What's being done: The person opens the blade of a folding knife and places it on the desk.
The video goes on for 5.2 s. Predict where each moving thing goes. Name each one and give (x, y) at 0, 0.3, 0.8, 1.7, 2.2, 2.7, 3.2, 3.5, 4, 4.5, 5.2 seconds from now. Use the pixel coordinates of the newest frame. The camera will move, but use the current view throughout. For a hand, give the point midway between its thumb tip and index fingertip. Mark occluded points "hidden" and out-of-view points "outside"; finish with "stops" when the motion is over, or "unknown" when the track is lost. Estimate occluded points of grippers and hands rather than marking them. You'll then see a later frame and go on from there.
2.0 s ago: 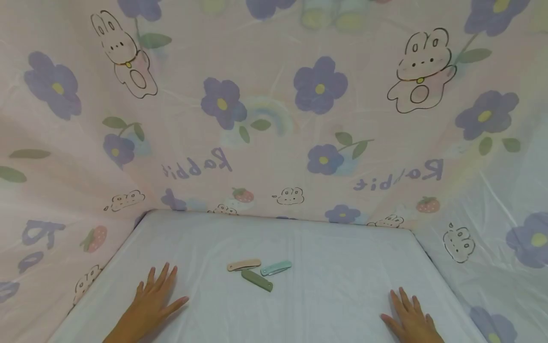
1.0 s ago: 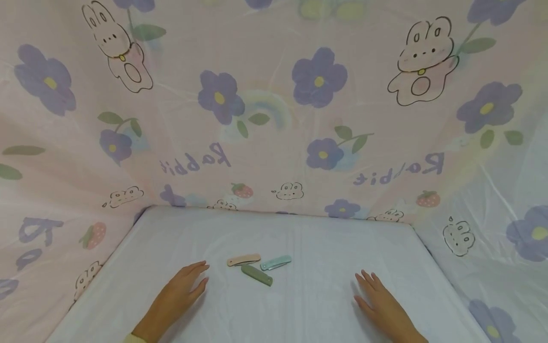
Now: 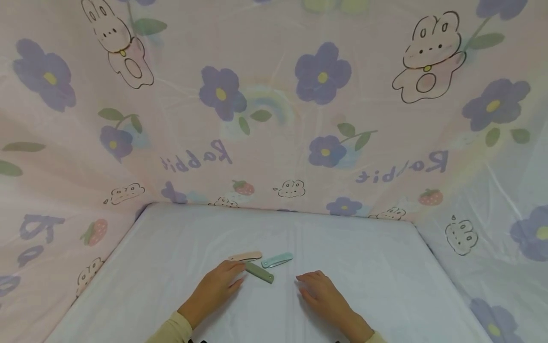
olive green folding knife: (259, 272) (259, 272) (262, 273) (262, 274) (268, 280) (272, 284) (274, 291) (274, 291) (276, 294) stops
left hand: (247, 276) (253, 275) (256, 276) (259, 274) (264, 269) (271, 270) (274, 274) stops
right hand: (301, 287) (289, 284) (275, 280) (268, 279) (270, 280) (276, 283) (278, 285) (278, 285) (280, 286) (282, 284) (287, 287)

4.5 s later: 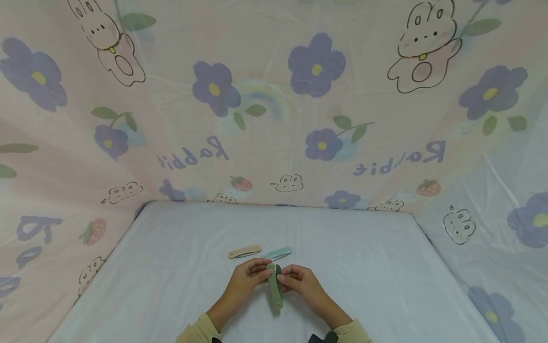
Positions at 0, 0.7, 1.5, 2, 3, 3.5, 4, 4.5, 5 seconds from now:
olive green folding knife: (275, 289) (276, 291) (276, 292) (277, 286) (280, 274) (281, 269) (282, 265) (282, 265) (283, 260)
left hand: (273, 269) (273, 270) (267, 268) (262, 265) (255, 264) (253, 262) stops
right hand: (281, 279) (286, 281) (295, 283) (300, 280) (305, 274) (306, 272) (308, 272) (307, 271) (310, 264)

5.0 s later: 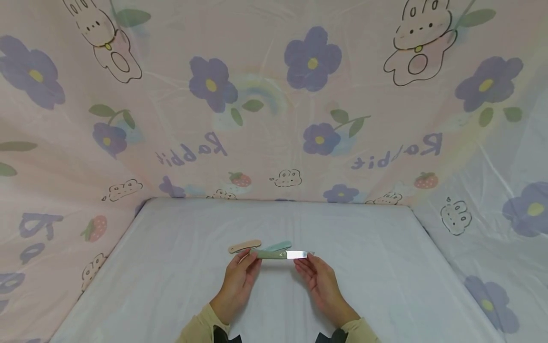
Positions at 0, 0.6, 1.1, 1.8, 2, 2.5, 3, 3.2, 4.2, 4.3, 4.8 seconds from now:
olive green folding knife: (283, 254) (288, 244) (294, 232) (294, 224) (294, 222) stops
left hand: (254, 253) (260, 242) (266, 229) (269, 221) (271, 219) (273, 218) (274, 219) (273, 219) (271, 219) stops
right hand: (309, 257) (316, 247) (321, 235) (320, 227) (320, 225) stops

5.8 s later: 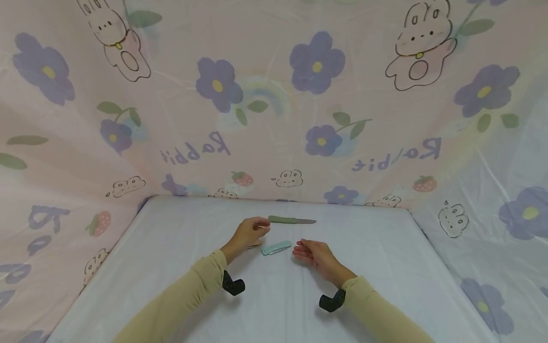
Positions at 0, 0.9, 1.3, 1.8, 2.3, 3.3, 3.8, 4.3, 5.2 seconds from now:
light blue folding knife: (277, 248) (277, 248) (283, 247) (284, 250) (285, 250) (286, 263) (285, 265) (286, 265) (290, 268)
left hand: (273, 228) (281, 242) (284, 246) (287, 246) (288, 243) (288, 256) (289, 259) (289, 260) (293, 262)
right hand: (303, 243) (292, 253) (291, 253) (292, 251) (293, 247) (292, 259) (291, 261) stops

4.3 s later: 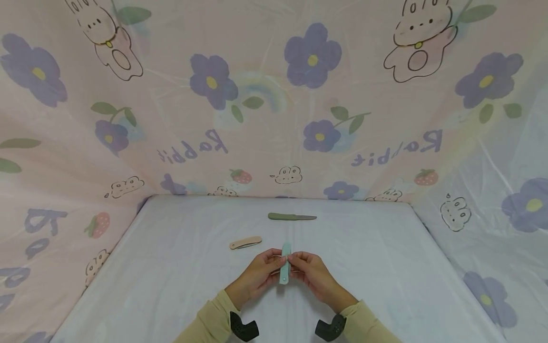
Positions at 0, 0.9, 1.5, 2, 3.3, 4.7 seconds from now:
light blue folding knife: (285, 263) (289, 265) (290, 267) (289, 267) (286, 272) (286, 285)
left hand: (289, 258) (292, 260) (294, 262) (293, 262) (291, 266) (292, 276)
right hand: (290, 260) (293, 261) (295, 263) (295, 264) (299, 269) (296, 276)

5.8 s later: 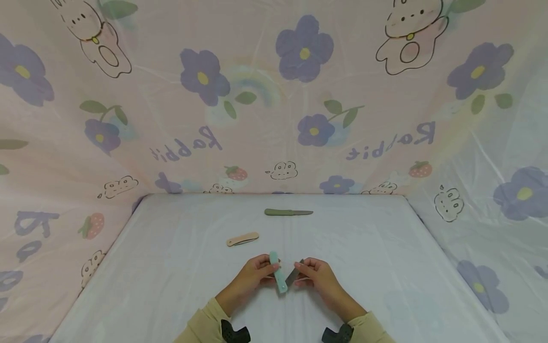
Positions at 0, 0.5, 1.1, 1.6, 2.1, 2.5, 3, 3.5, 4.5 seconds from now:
light blue folding knife: (282, 280) (281, 278) (282, 274) (283, 266) (283, 261) (283, 257) (289, 239) (290, 227) (289, 220)
left hand: (281, 266) (277, 263) (272, 262) (268, 261) (267, 257) (268, 254) (272, 239) (274, 227) (277, 221)
right hand: (299, 269) (303, 268) (308, 268) (311, 266) (310, 264) (310, 262) (315, 241) (313, 228) (312, 220)

